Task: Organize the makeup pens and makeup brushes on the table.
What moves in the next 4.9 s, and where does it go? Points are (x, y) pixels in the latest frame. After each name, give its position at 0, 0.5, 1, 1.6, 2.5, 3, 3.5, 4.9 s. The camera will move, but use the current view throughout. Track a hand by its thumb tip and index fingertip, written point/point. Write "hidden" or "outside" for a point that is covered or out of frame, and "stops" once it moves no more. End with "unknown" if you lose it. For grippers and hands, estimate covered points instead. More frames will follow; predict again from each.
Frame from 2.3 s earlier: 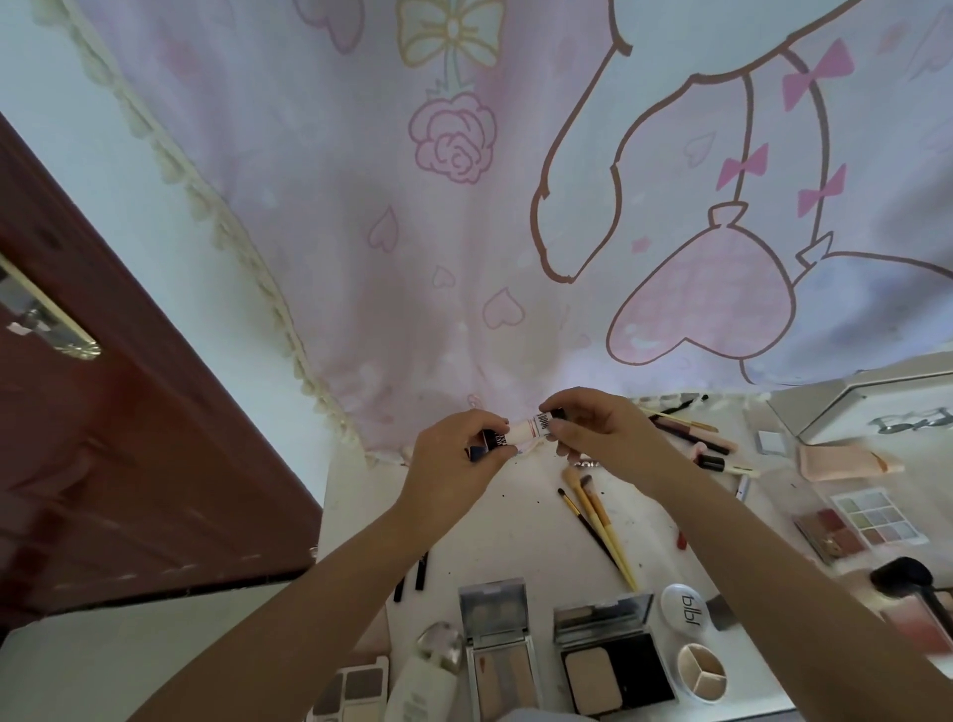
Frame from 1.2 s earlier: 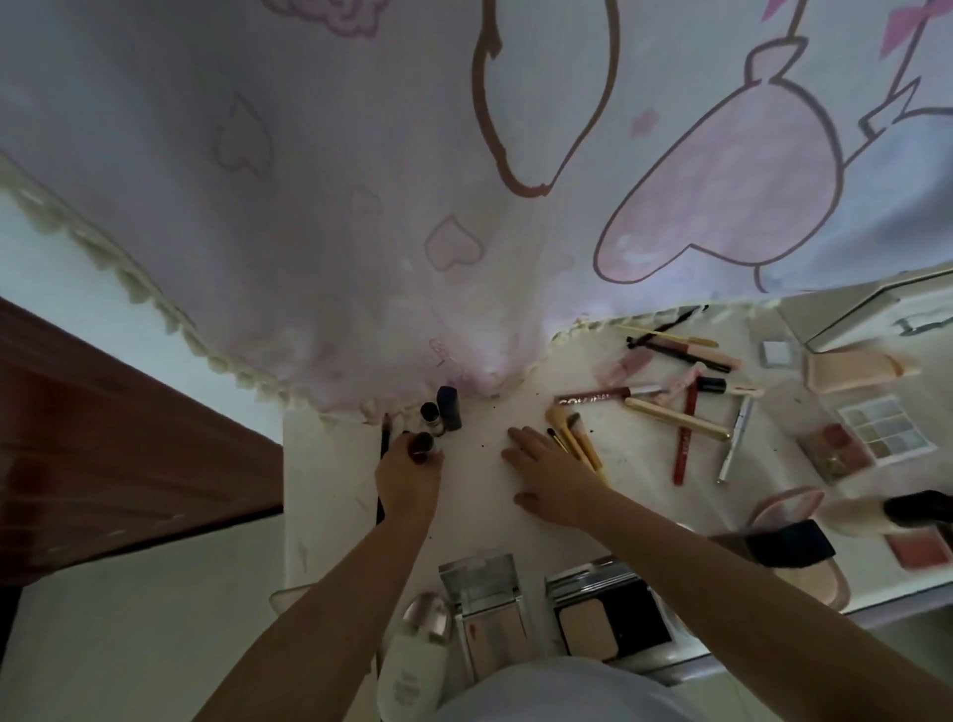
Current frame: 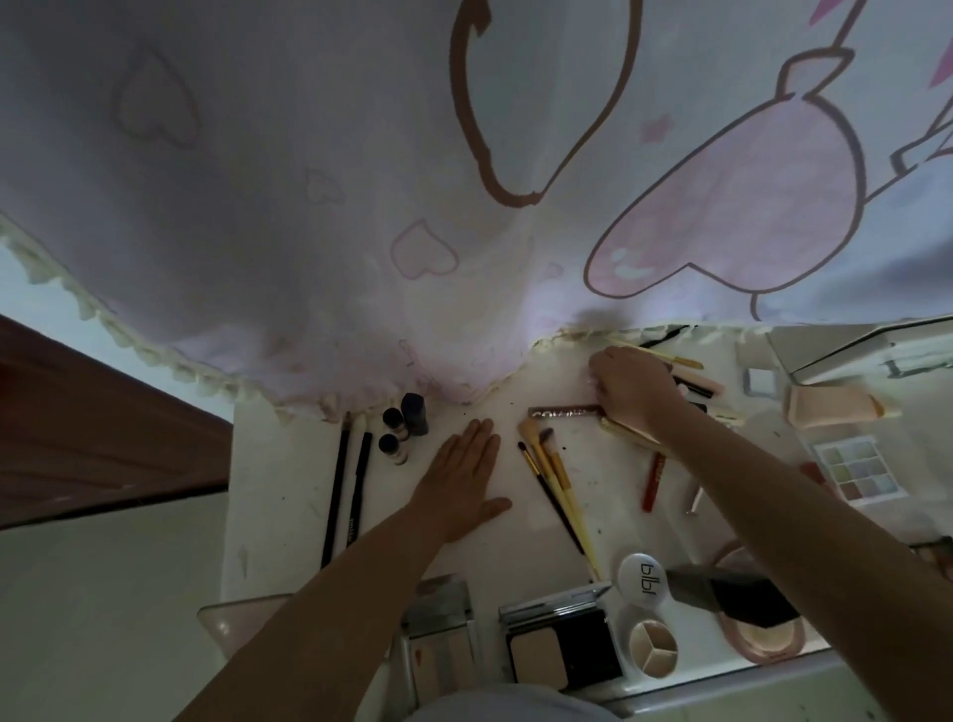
dusty pink lip gloss bottle: (602, 368) (560, 432) (496, 420) (517, 439) (520, 566) (642, 522) (662, 498) (419, 483)
left hand: (506, 492)/(493, 427) (543, 471)/(519, 393) (456, 371)/(462, 428) (483, 366)/(470, 445) (521, 529)/(495, 469) (632, 502)/(543, 443) (620, 481)/(555, 436) (438, 491)/(439, 468)
right hand: (602, 383)/(597, 372) (560, 404)/(567, 407) (517, 338)/(538, 402) (561, 397)/(516, 405) (578, 509)/(533, 494) (650, 399)/(624, 438) (636, 404)/(623, 456) (517, 474)/(511, 458)

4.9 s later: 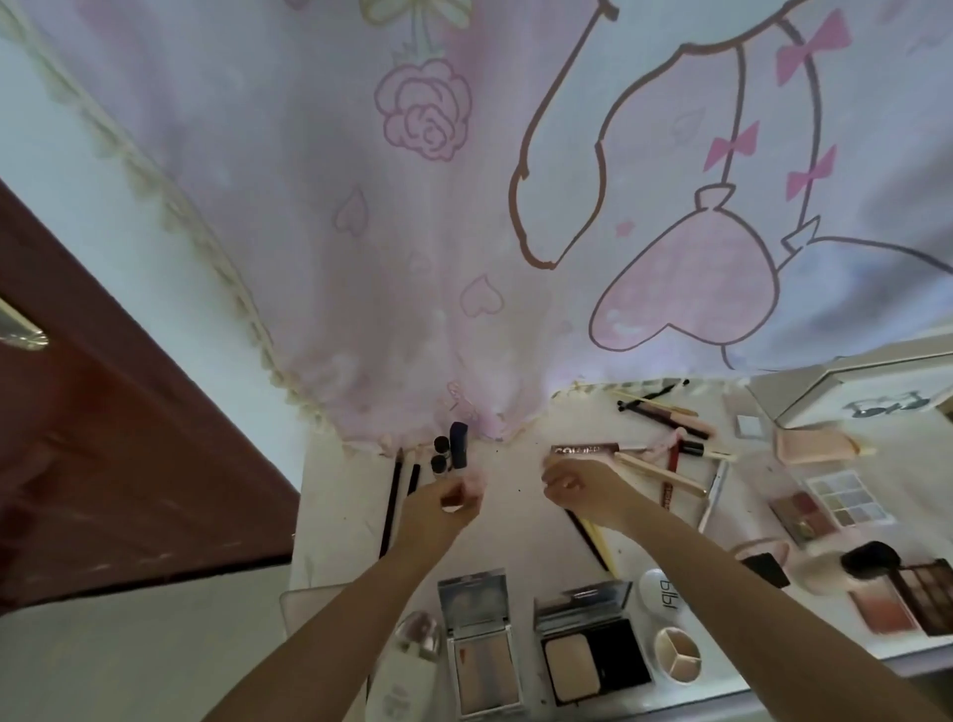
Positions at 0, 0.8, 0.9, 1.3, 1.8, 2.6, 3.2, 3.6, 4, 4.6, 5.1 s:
dusty pink lip gloss bottle: (466, 485) (473, 469) stops
brown makeup pen with white cap: (596, 448) (596, 448) (596, 448) (590, 444) (594, 448) (579, 430) (560, 404) (537, 394) (522, 395) (498, 397) (493, 417)
left hand: (479, 499)/(480, 482) (477, 476)/(479, 480) (475, 478)/(477, 476) (473, 483)/(476, 482) (484, 506)/(467, 488) (574, 436)/(558, 452) (549, 398)/(548, 406) (525, 385)/(524, 394) (512, 385)/(509, 396) (483, 389)/(482, 408) (478, 410)/(476, 425)
right hand: (544, 487)/(538, 478) (540, 548)/(531, 504) (535, 526)/(522, 485) (602, 449)/(594, 437) (618, 443)/(612, 440) (612, 372)/(590, 386) (590, 386)/(584, 370) (567, 365)/(575, 389) (538, 363)/(555, 399) (532, 383)/(520, 360) (523, 385)/(523, 403)

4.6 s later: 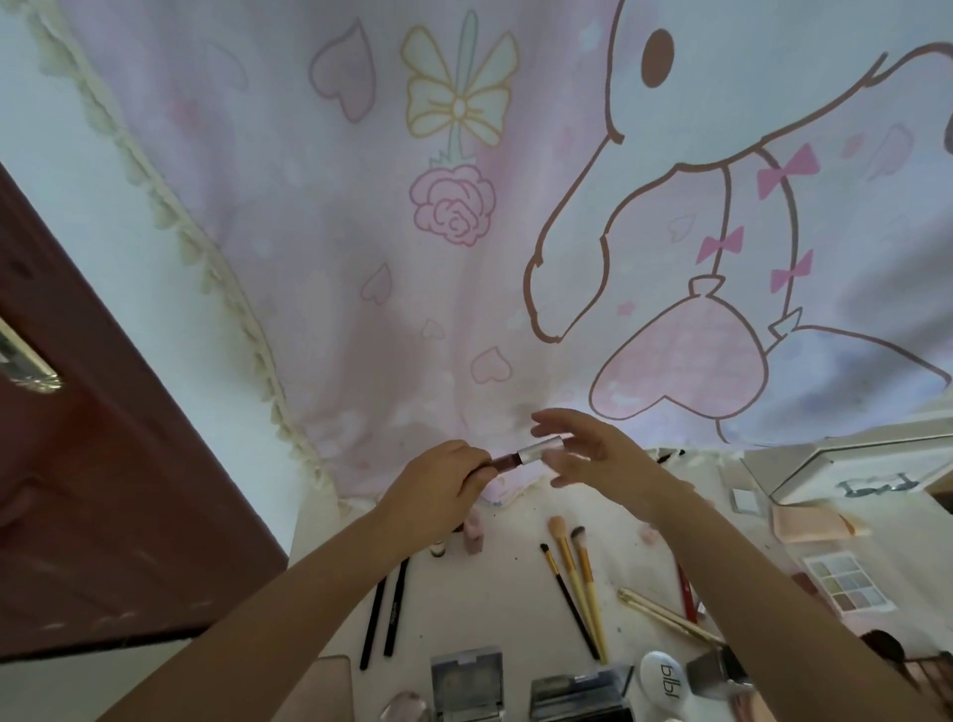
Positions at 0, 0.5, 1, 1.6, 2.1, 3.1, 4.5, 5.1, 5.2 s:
brown makeup pen with white cap: (503, 463) (499, 483) (459, 518) (408, 576) (421, 579) (428, 605) stops
gold mascara tube: (667, 618) (667, 618) (667, 618) (667, 618) (667, 618) (640, 535) (579, 522) (604, 515) (600, 507)
black makeup pencil: (396, 607) (396, 607) (396, 607) (396, 607) (399, 539) (385, 643) stops
left hand: (489, 454)/(486, 473) (483, 475)/(479, 490) (444, 524)/(456, 531) (414, 566)/(397, 578) (428, 568)/(407, 576) (540, 635)/(528, 560) (564, 521)/(542, 516) (578, 510)/(558, 536) (573, 502)/(552, 531)
right hand: (537, 451)/(527, 428) (528, 452)/(527, 471) (545, 524)/(537, 517) (507, 612)/(504, 554) (516, 613)/(507, 556) (642, 521)/(646, 517) (576, 465)/(612, 522) (597, 481)/(612, 497) (612, 490)/(610, 482)

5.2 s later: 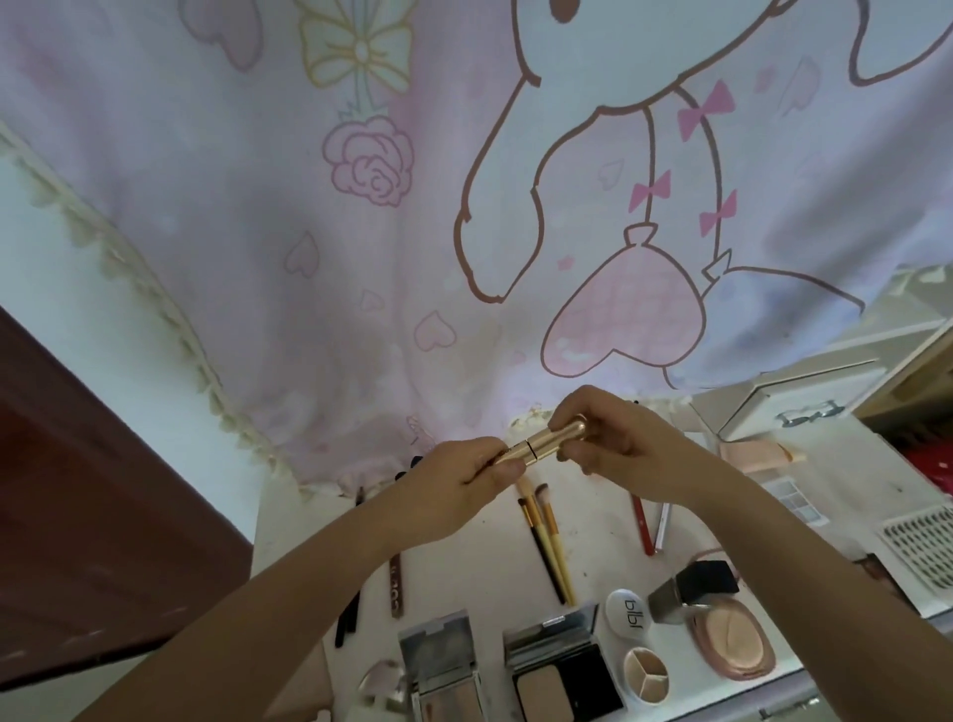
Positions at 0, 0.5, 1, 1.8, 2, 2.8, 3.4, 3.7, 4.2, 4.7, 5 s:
gold mascara tube: (530, 450) (513, 429) (509, 441) (509, 449) (500, 446) (483, 465) (366, 435) (341, 512) (376, 544) (377, 524) (375, 559)
left hand: (522, 456)/(504, 486) (503, 438)/(480, 453) (501, 445)/(488, 436) (490, 465)/(465, 460) (483, 464)/(458, 460) (468, 481)/(445, 478) (356, 441)/(352, 459) (346, 510)/(333, 533) (375, 549)/(365, 548) (415, 546)/(400, 551) (522, 520)/(510, 505)
right hand: (559, 440)/(554, 431) (539, 429)/(520, 398) (530, 410)/(523, 432) (525, 430)/(531, 455) (528, 446)/(516, 425) (508, 467)/(490, 438) (479, 493)/(470, 470) (477, 581)/(476, 519) (476, 596)/(476, 524) (491, 548)/(486, 515) (579, 470)/(577, 461)

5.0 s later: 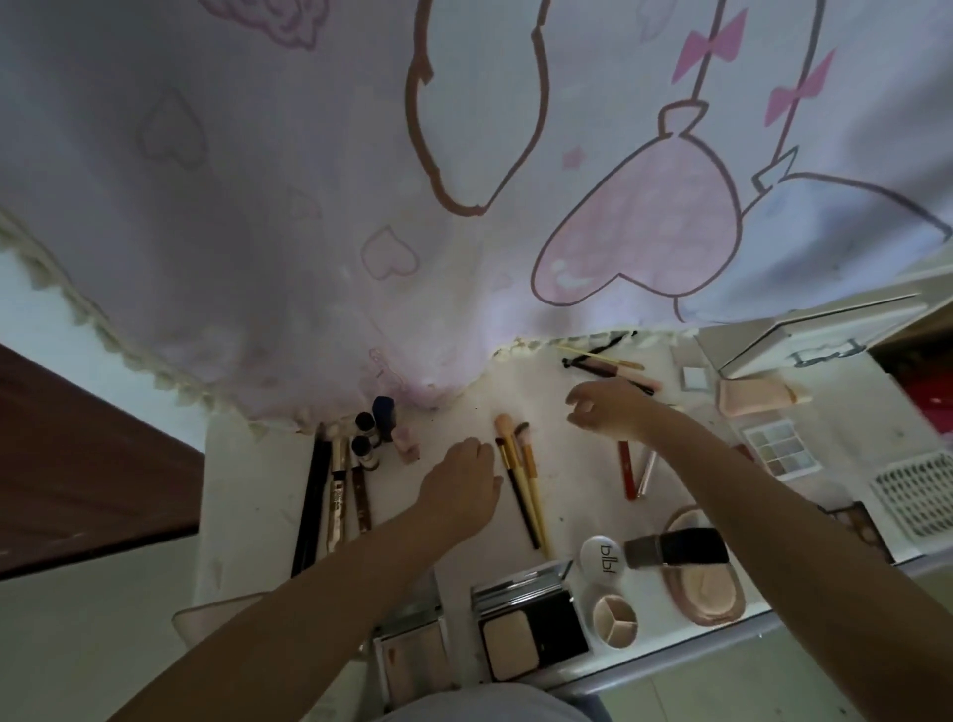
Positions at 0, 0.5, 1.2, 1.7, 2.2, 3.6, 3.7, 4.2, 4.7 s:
pale pink lip gloss tube: (599, 402) (599, 402) (591, 381) (523, 407) (463, 444) (431, 506) (420, 504) hidden hidden
left hand: (498, 466)/(486, 447) (487, 464)/(468, 420) (482, 462)/(468, 418) (514, 415)/(515, 439) (445, 444)/(452, 457) (431, 507)/(431, 520) (421, 500)/(418, 509) (389, 461)/(410, 436) (386, 446)/(406, 434)
right hand: (566, 412)/(564, 400) (634, 388)/(622, 383) (606, 378)/(599, 367) (532, 389)/(523, 398) (483, 416)/(475, 433) (465, 500)/(443, 473) (473, 492)/(451, 471) (492, 498)/(488, 486) (498, 504)/(479, 476)

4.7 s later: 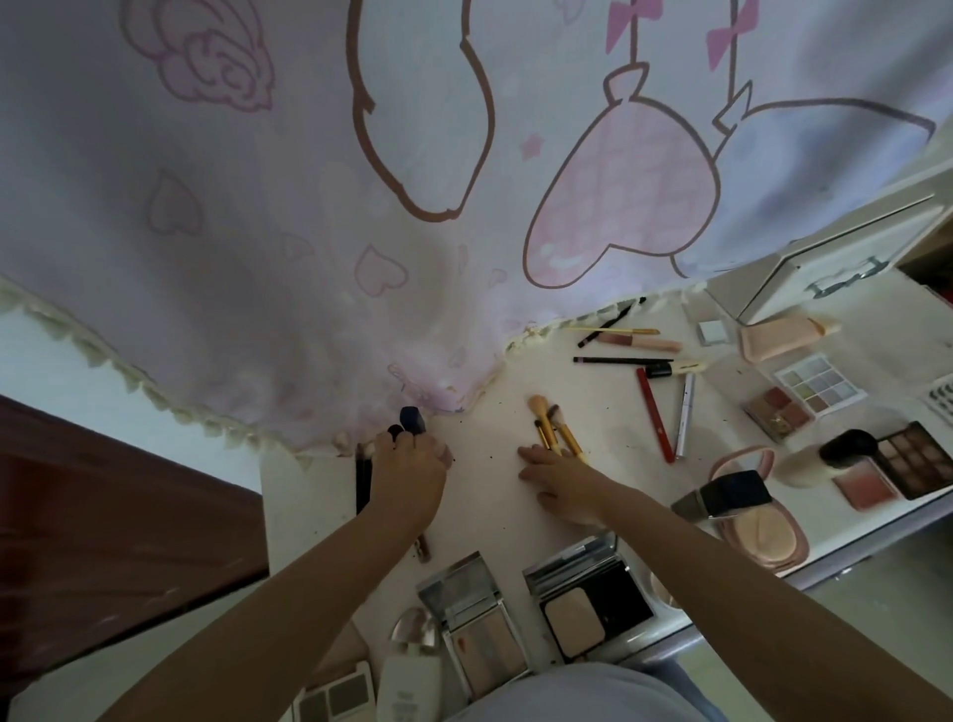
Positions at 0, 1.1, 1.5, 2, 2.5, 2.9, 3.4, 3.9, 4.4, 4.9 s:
silver makeup pen: (683, 417) (683, 417) (683, 417) (673, 416) (590, 375) (568, 399) (425, 426) (342, 401) (319, 373) (343, 375)
left hand: (420, 453)/(437, 440) (415, 471)/(427, 443) (531, 460)/(516, 435) (531, 475)/(499, 428) (524, 417)/(511, 389) (558, 398)/(534, 424) (410, 381)/(412, 430) (373, 367)/(366, 373) (340, 339)/(351, 343) (372, 358)/(364, 353)
right hand: (538, 490)/(515, 467) (543, 454)/(523, 438) (664, 399)/(667, 395) (680, 398)/(679, 387) (618, 346)/(616, 363) (602, 331)/(582, 341) (501, 344)/(482, 358) (439, 318)/(405, 306) (389, 291)/(392, 326) (398, 291)/(405, 325)

